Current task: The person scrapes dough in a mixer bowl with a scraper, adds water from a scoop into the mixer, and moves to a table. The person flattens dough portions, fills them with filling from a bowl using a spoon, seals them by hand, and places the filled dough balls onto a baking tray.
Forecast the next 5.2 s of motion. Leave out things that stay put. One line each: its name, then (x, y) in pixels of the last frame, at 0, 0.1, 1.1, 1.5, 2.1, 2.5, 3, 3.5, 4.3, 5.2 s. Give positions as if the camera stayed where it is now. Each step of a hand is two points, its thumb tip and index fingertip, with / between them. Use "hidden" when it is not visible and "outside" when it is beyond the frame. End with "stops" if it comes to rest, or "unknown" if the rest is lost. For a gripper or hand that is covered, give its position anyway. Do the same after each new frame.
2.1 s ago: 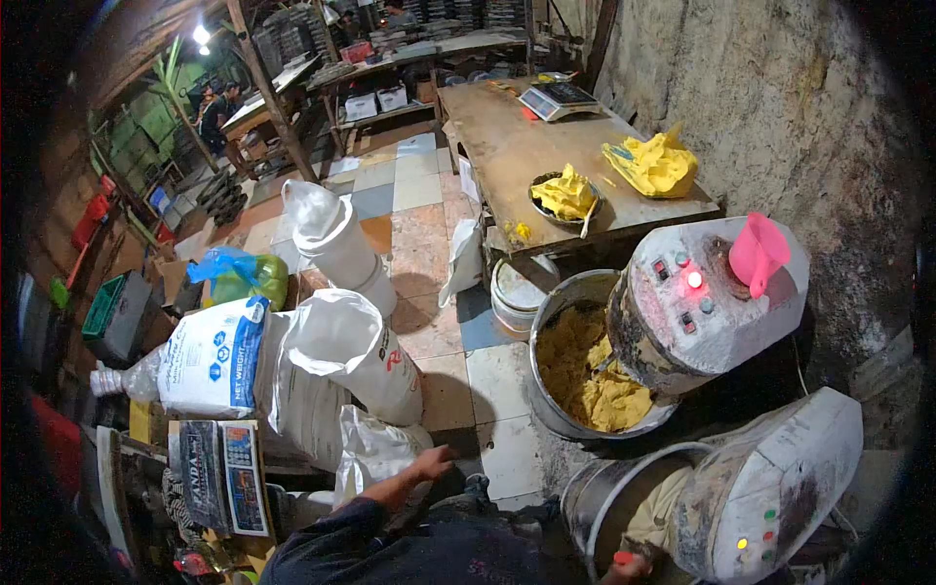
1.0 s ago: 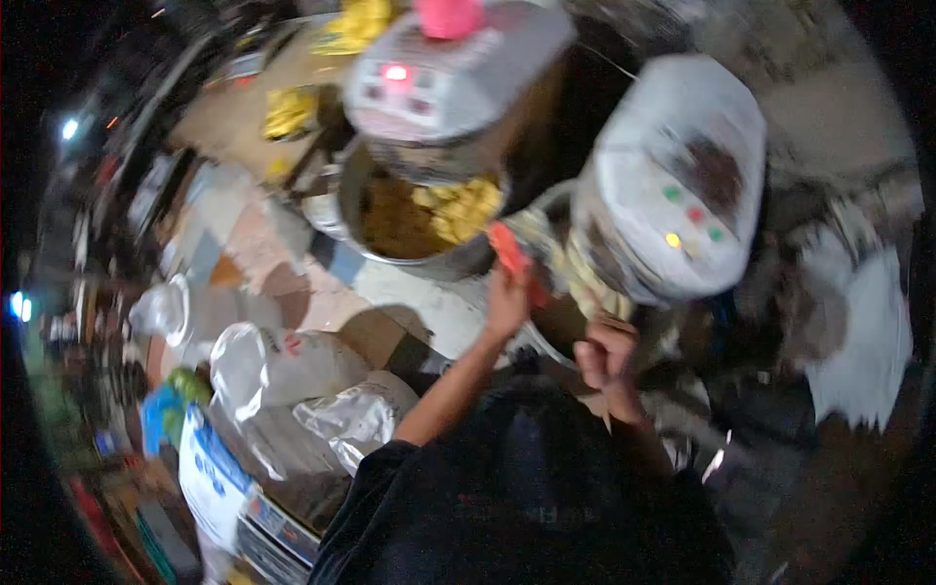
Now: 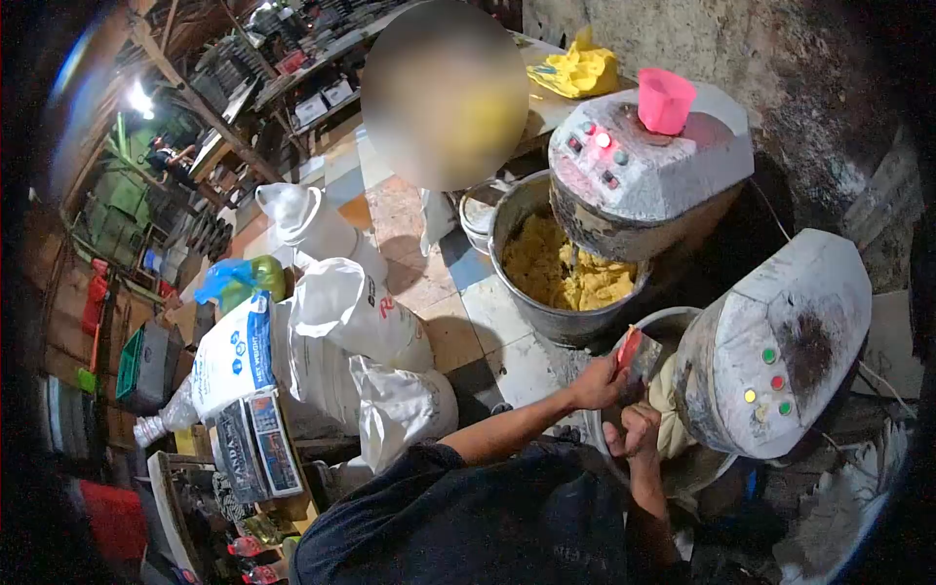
red-handled dough scraper: (638, 354) (639, 357) (633, 379) (564, 384) (557, 366) (764, 328) (798, 330) stops
pink plastic water scoop: (664, 99) (664, 99) (664, 99) (664, 99) (664, 99) (664, 99) (664, 99) (664, 99) (674, 102) (637, 375)
left hand: (627, 368)/(627, 354) (624, 371)/(625, 357) (614, 388)/(619, 384) (551, 392)/(549, 386) (552, 369)/(551, 367) (754, 327)/(757, 323) (784, 339)/(782, 334) (470, 318)/(465, 326) (435, 383)/(434, 388) (474, 425)/(468, 422)
right hand: (607, 420)/(632, 423) (618, 415)/(640, 421) (617, 411)/(633, 413) (626, 400)/(626, 403) (626, 425)/(637, 425) (668, 469)/(670, 473) (654, 436)/(655, 439) (695, 157)/(696, 161) (700, 101)/(695, 120) (644, 416)/(636, 422)

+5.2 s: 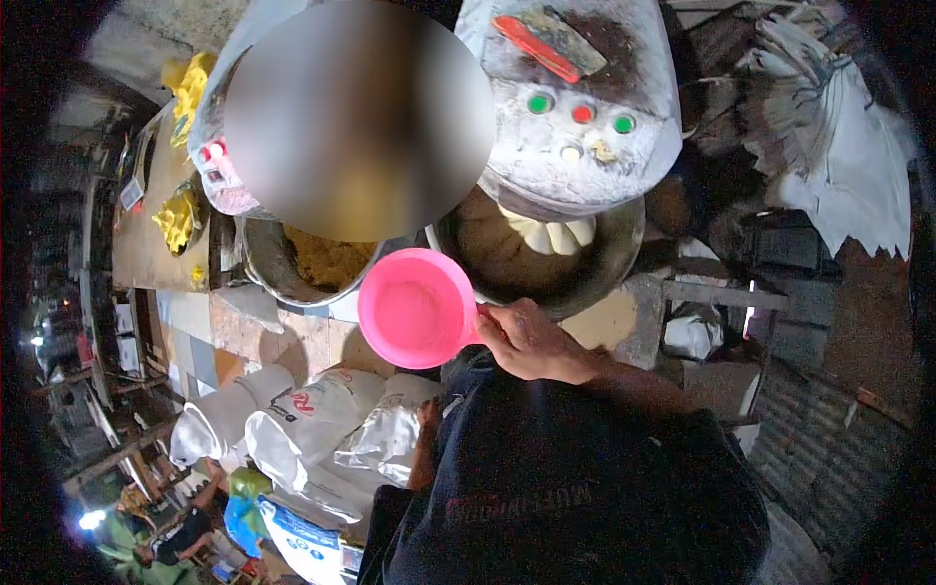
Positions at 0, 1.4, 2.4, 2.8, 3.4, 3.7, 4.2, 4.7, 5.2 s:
pink plastic water scoop: (418, 307) (471, 307) (466, 305) (465, 303) (466, 301) (466, 301) (465, 303) stops
left hand: (441, 393)/(436, 396) (432, 390)/(424, 395) (423, 396)/(423, 395) stops
right hand: (477, 319)/(482, 323) (522, 321)/(521, 314) (519, 320)/(516, 310) stops

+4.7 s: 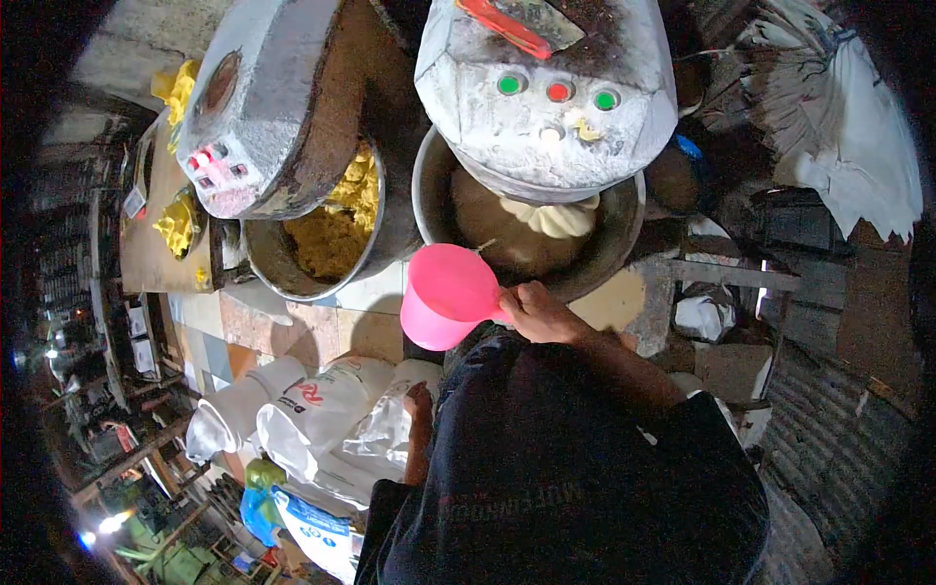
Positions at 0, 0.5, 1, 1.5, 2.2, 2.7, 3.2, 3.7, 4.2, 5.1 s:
pink plastic water scoop: (449, 295) (448, 297) (445, 296) (422, 287) (142, 179) (211, 62) (104, 192) hidden hidden hidden
left hand: (427, 380)/(425, 378) (425, 379)/(421, 380) (424, 374)/(423, 377) (416, 377)/(414, 377) (396, 400)/(398, 398) (337, 387)/(340, 390) (260, 352)/(268, 352) (204, 377)/(213, 374) (163, 375)/(169, 374) (174, 383)/(175, 383)
right hand: (501, 306)/(501, 299) (503, 307)/(500, 300) (499, 306)/(495, 300) (476, 291)/(478, 288) (189, 105)/(209, 113) (251, 13)/(261, 21) (100, 187)/(103, 175) (102, 323)/(102, 322) (101, 316)/(102, 313) (119, 342)/(117, 339)

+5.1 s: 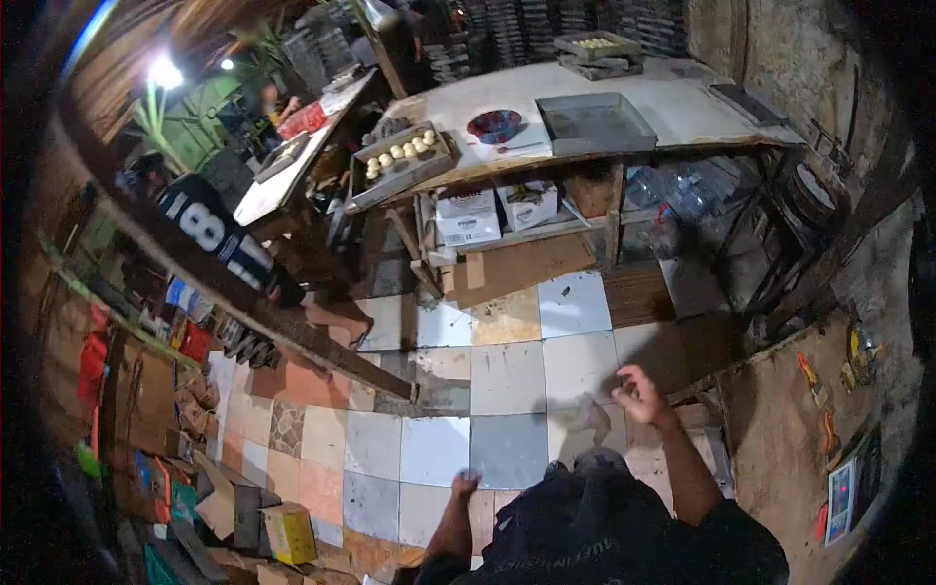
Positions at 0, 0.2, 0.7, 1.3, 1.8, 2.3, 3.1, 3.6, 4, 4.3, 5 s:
metal spoon: (519, 146) (519, 146) (519, 146) (519, 146) (519, 146) (519, 146) (519, 146) (513, 150) (511, 127) (502, 130) (501, 126)
pale dough ball: hidden (411, 153) (411, 153) (411, 153) (409, 162) (476, 111) (453, 153) (480, 149) (473, 146) (505, 140) (484, 124)
left hand: (482, 471)/(477, 463) (486, 359)/(482, 355) (455, 274)/(452, 277) (446, 143)/(443, 138) (413, 156)/(405, 169) (478, 117)/(454, 102) (454, 144)/(458, 149) (469, 145)/(479, 150) (464, 142)/(467, 147) (498, 137)/(504, 142) (476, 121)/(479, 124)
right hand: (615, 391)/(621, 370) (643, 309)/(648, 302) (577, 141)/(586, 152) (619, 133)/(631, 125) (586, 80)/(588, 78) (488, 107)/(485, 113) (449, 142)/(449, 146) (519, 144)/(520, 141) (518, 119)/(516, 119) (510, 120)/(509, 124) (507, 113)/(507, 118)

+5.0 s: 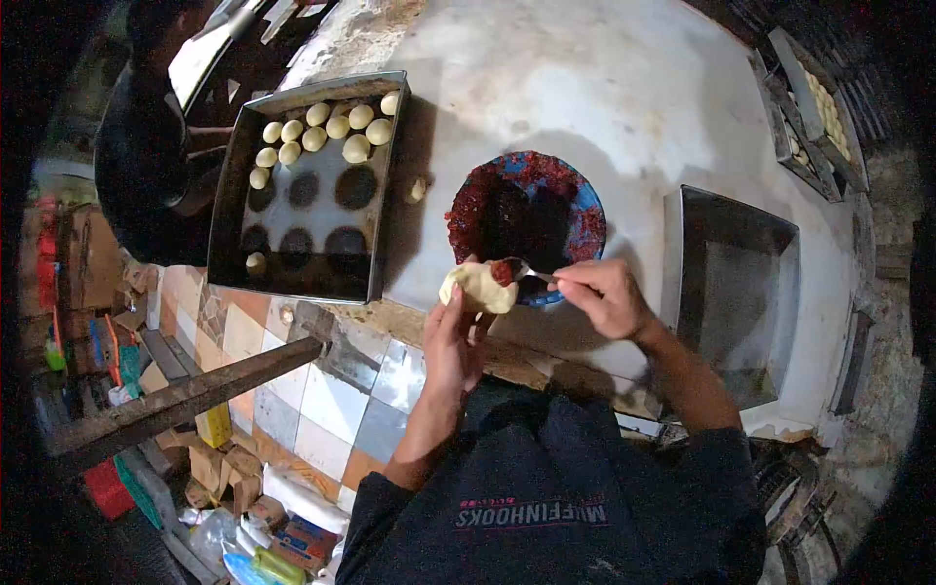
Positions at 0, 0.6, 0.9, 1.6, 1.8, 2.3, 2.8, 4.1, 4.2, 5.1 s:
metal spoon: (531, 273) (557, 270) (569, 268) stops
pale dough ball: (478, 288) (461, 279) (442, 289) (315, 493) (315, 512) (360, 533) (616, 382) (703, 304) stops
pale dough ball: (355, 148) (355, 148) (355, 148) (355, 148) (355, 148) (355, 148) (355, 148) (341, 167) (381, 195) (426, 439)
left hand: (455, 282)/(471, 263) (432, 281)/(446, 262) (458, 324)/(416, 274) (319, 517)/(294, 516) (321, 537)/(295, 525) outside/(308, 541) (624, 360)/(640, 353) (353, 172)/(338, 162) (384, 217)/(368, 187) (434, 472)/(449, 445)
right hand: (561, 284)/(554, 283) (528, 280)/(533, 259) (460, 311)/(466, 283) (312, 533)/(301, 521) (313, 553)/(302, 549) (373, 572)/(366, 578) (674, 422)/(683, 396) (595, 309)/(596, 293) (571, 308)/(567, 285) (443, 416)/(438, 392)

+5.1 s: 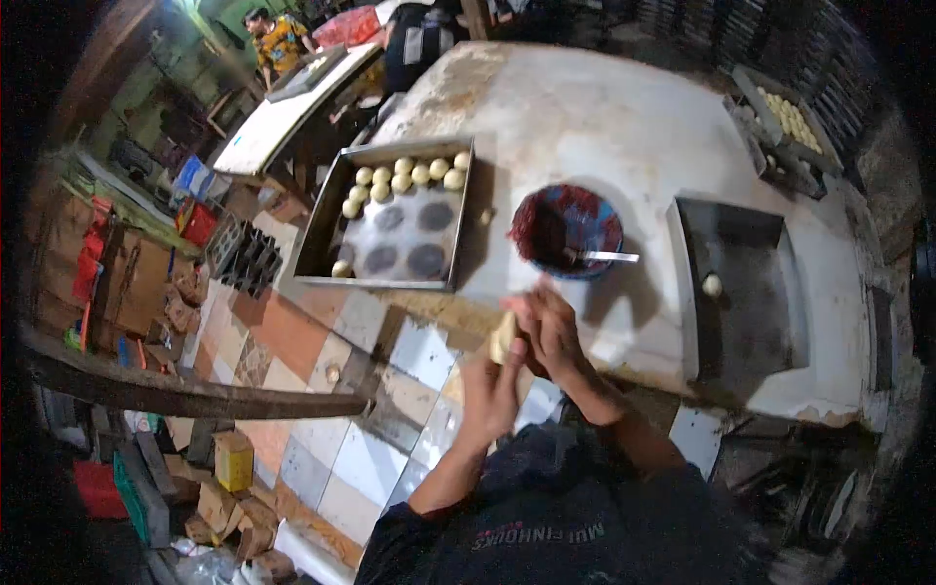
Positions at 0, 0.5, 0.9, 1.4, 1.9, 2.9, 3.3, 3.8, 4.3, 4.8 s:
metal spoon: (603, 256) (603, 256) (582, 258) (573, 266) (566, 250) (600, 259) stops
pale dough ball: (505, 338) (470, 363) (491, 291) (529, 274) (520, 242) (376, 390) (355, 446) (561, 352) (684, 283) hidden
left hand: (516, 337)/(525, 331) (442, 354)/(471, 349) (473, 278)/(491, 271) (518, 262)/(528, 257) (497, 228)/(515, 230) (381, 410)/(367, 381) (336, 462)/(362, 426) (616, 374)/(571, 286) (696, 295)/(693, 294) (574, 250)/(569, 235)
right hand: (521, 305)/(515, 297) (566, 273)/(575, 268) (602, 257)/(602, 258) (598, 259)/(591, 258) (604, 262)/(585, 240) (379, 401)/(381, 375) (362, 450)/(358, 431) (595, 354)/(593, 335) (699, 273)/(695, 262) (701, 254)/(695, 227)

